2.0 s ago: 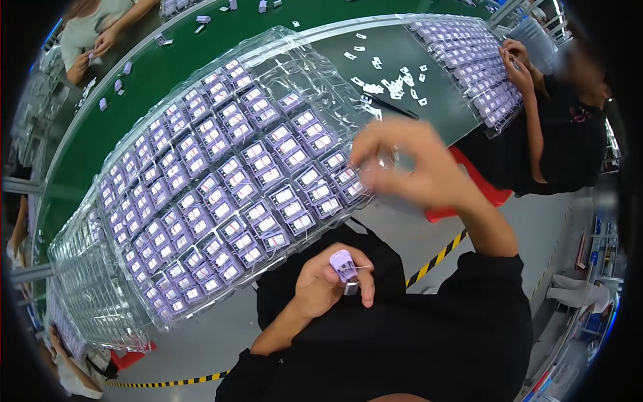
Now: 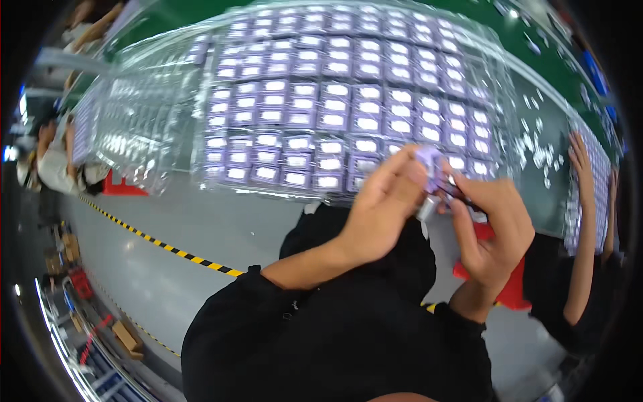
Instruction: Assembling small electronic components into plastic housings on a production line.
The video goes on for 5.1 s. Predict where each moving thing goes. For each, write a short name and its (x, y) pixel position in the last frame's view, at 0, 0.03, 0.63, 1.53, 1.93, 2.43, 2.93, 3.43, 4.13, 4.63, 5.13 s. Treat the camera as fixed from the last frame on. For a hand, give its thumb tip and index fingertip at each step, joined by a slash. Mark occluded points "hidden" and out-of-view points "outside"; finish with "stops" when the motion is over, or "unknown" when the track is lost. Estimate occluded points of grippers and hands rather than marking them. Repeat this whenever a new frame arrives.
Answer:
purple plastic housing with wired battery: (429, 166) (427, 166) (424, 165) (383, 154) (387, 157) (398, 160) (391, 163) (373, 170) (148, 203) (215, 223) (249, 250)
black tweezers: (460, 196) (458, 196) (442, 183) hidden hidden (440, 180) (414, 181) hidden hidden hidden (185, 112)
left hand: (422, 168)/(447, 165) (413, 162)/(442, 161) (411, 162)/(437, 159) (364, 146)/(398, 147) (366, 151)/(398, 148) (382, 158)/(414, 155) (372, 164)/(404, 152) (355, 163)/(386, 151) (133, 209)/(147, 190) (197, 233)/(232, 211) (237, 258)/(263, 244)
right hand: (458, 204)/(465, 185) (457, 200)/(465, 181) (466, 195)/(468, 174) (444, 206)/(457, 182) (443, 205)/(453, 185) (454, 179)/(457, 164) (440, 186)/(440, 168) (432, 191)/(436, 177) (532, 166)/(535, 167) (519, 64)/(547, 77) (193, 113)/(181, 109)

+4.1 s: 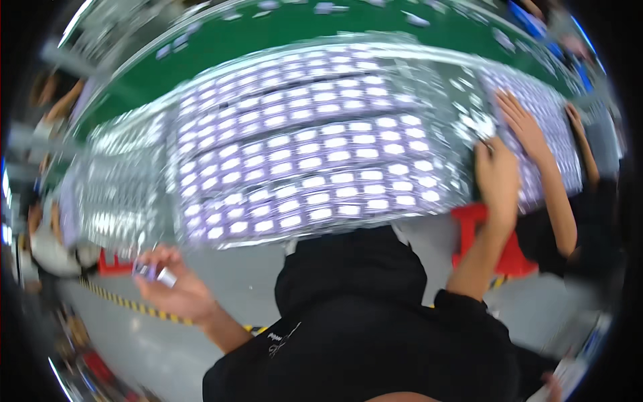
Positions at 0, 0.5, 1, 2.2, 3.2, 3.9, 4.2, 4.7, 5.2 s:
purple plastic housing with wired battery: (147, 270) (206, 277) (238, 293) (257, 280) (392, 255) (364, 209) (369, 192) (316, 174) (309, 183)
black tweezers: hidden hidden (162, 183) (307, 85) hidden hidden hidden hidden (381, 187)
nearly empty clear plastic tray: (126, 181) (126, 181) (125, 197) (183, 97) (502, 80) (502, 89) (502, 96) (502, 109) (502, 109)
left hand: (134, 277)/(143, 259) (193, 288)/(218, 264) (230, 301)/(249, 286) (240, 290)/(274, 272) (383, 255)/(397, 261) (355, 217)/(385, 217) (349, 199)/(383, 197) (301, 186)/(330, 163) (277, 187)/(330, 168)
right hand: (481, 143)/(485, 143) (437, 57)/(467, 56) (167, 186)/(156, 184) (305, 68)/(289, 67) (557, 193)/(559, 185) unknown

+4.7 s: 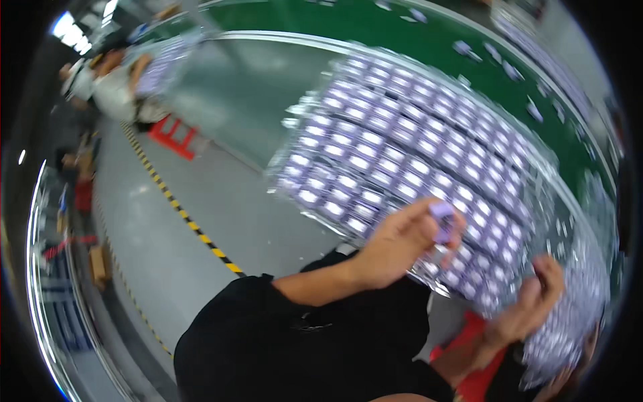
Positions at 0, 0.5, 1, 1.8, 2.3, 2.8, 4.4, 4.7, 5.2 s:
purple plastic housing with wired battery: (442, 221) (437, 225) (439, 220) (459, 241) (453, 239) (453, 238) (464, 272) (483, 278) (532, 191)
black tweezers: hidden (480, 272) (474, 274) (507, 253) (498, 237) (500, 232) (504, 254) (527, 225) (552, 185)
left hand: (428, 222)/(456, 220) (415, 211)/(453, 223) (425, 223)/(453, 207) (448, 239)/(475, 233) (444, 220)/(475, 233) (448, 241)/(476, 225) (450, 281)/(475, 228) (447, 283)/(474, 231) (440, 279)/(463, 260)
right hand: (535, 281)/(541, 263) (462, 268)/(485, 257) (441, 261)/(465, 246) (472, 245)/(481, 242) (465, 230)/(472, 226) (460, 227)/(467, 224) (464, 286)/(480, 254) (488, 286)/(506, 254) (535, 190)/(541, 187)

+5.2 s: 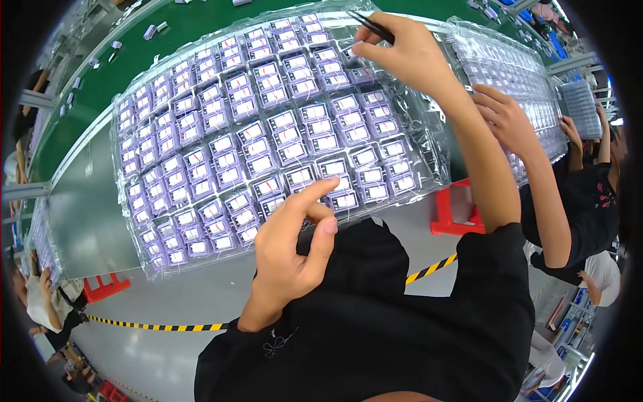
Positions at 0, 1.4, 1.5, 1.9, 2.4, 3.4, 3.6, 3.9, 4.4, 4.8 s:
purple plastic housing with wired battery: hidden outside outside (396, 147) (448, 113) (418, 132) (416, 130) (412, 126) (414, 122) (411, 115)
black tweezers: (373, 27) outside outside (449, 169) (537, 161) (466, 159) (463, 158) (457, 152) (452, 136) (473, 110)
left hand: (330, 217)/(331, 182) (334, 236)/(343, 207) (330, 230)/(340, 202) (382, 178)/(365, 122) (430, 117)/(445, 75) (405, 148)/(412, 88) (398, 145)/(409, 88) (389, 136)/(406, 86) (388, 122)/(418, 86) (388, 109)/(415, 83)
right hand: (358, 47)/(365, 39) outside outside (406, 168)/(409, 121) (531, 187)/(537, 132) (488, 185)/(498, 166) (489, 182)/(502, 166) (482, 172)/(498, 156) (464, 149)/(484, 138) (493, 97)/(504, 94)

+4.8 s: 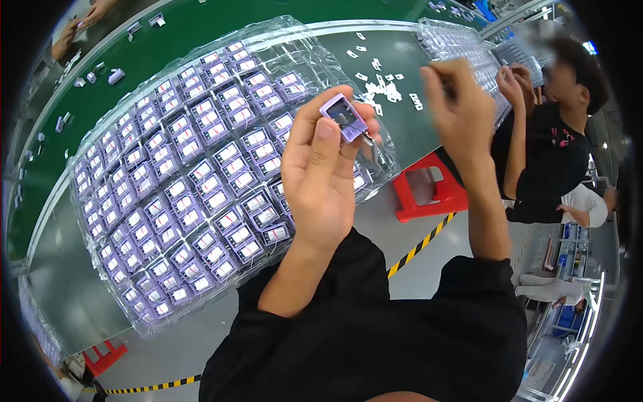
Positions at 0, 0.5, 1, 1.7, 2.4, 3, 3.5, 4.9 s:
purple plastic housing with wired battery: (344, 118) (359, 114) (351, 113) (357, 120) (367, 121) (374, 131) (375, 136) (380, 142)
black tweezers: (406, 96) (415, 82) (447, 101) (461, 138) (460, 141) (466, 163) (471, 158) (471, 168)
left hand: (320, 118)/(342, 87) (345, 111)/(358, 89) (341, 115)/(344, 91) (366, 138)/(331, 104) (379, 143)/(343, 116) (372, 139)/(359, 122) (362, 149)/(362, 123) (360, 143)/(364, 111)
right hand: (423, 79)/(433, 73) (421, 85)/(424, 79) (405, 108)/(402, 83) (405, 111)/(403, 89) (405, 106)/(396, 87) (406, 123)/(397, 102) (416, 120)/(408, 102) (414, 127)/(409, 104)

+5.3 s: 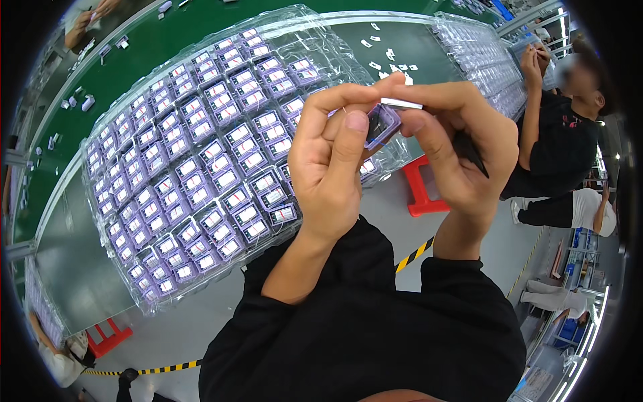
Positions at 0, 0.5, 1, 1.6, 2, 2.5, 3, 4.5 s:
purple plastic housing with wired battery: (382, 125) (369, 112) (353, 119) (359, 117) (358, 125) (365, 128) (365, 121) (367, 129)
black tweezers: (469, 152) (472, 150) (463, 178) (463, 184) (462, 184) (464, 185) (471, 188) (479, 172)
left hand: (354, 114)/(369, 86) (375, 113)/(388, 81) (367, 114)/(367, 84) (358, 119)/(366, 88) (369, 120)/(369, 99) (379, 122)/(377, 102) (373, 123)/(376, 84) (375, 127)/(388, 103)
right hand: (412, 112)/(411, 89) (419, 108)/(417, 87) (393, 137)/(399, 115) (387, 146)/(400, 119) (387, 147)/(399, 123) (397, 150)/(405, 124) (412, 136)/(419, 114) (429, 121)/(428, 104)

